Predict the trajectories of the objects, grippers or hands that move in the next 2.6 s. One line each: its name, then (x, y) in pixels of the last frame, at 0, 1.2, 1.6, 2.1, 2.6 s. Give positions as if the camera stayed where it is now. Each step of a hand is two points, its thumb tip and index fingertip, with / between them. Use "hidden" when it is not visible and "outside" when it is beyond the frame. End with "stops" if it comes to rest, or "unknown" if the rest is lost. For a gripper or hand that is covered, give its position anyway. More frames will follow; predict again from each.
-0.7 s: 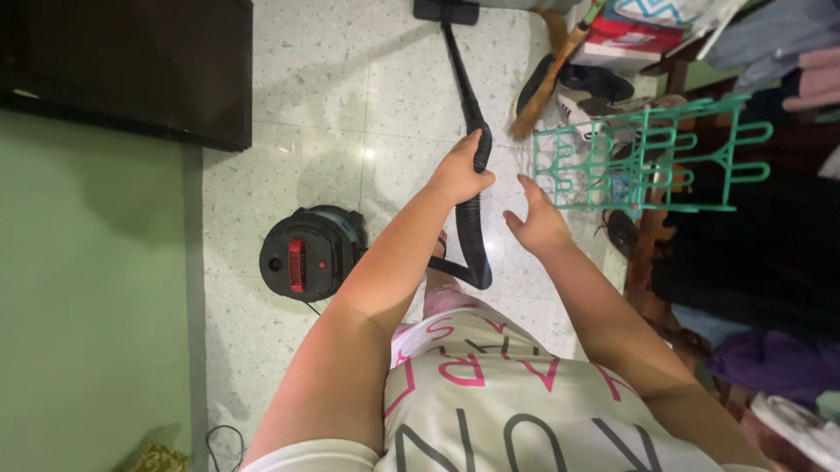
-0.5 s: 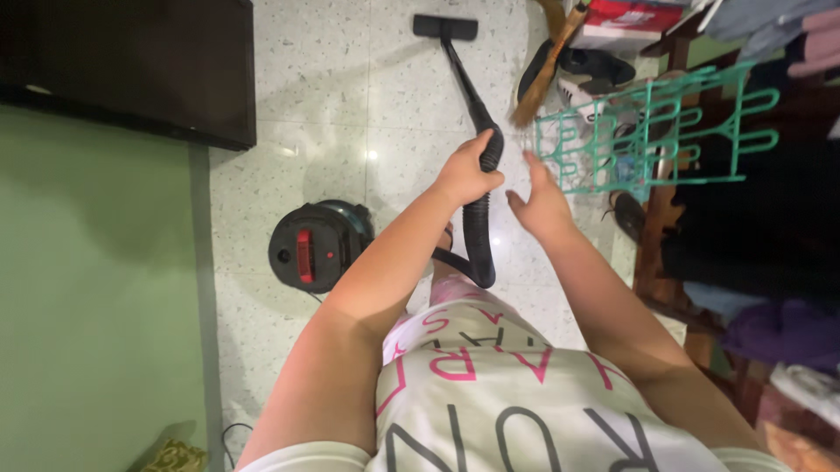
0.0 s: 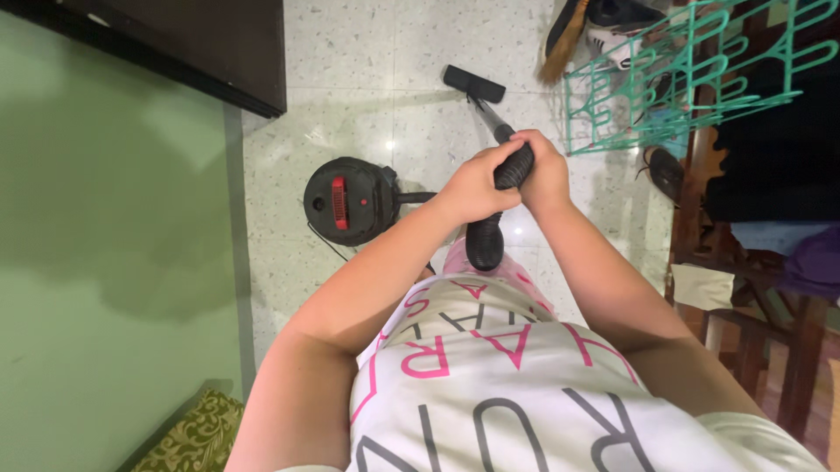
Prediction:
black vacuum hose with wand and floor nozzle: (509, 142) (564, 19) (533, 120) (517, 239) (546, 177)
left hand: (515, 195)/(518, 140) (558, 86)/(542, 53) (541, 171)/(524, 130) (535, 286)/(518, 227) (567, 248)/(539, 193)
right hand: (516, 159)/(517, 138) (553, 38)/(557, 17) (532, 143)/(531, 121) (517, 247)/(513, 221) (539, 194)/(546, 174)

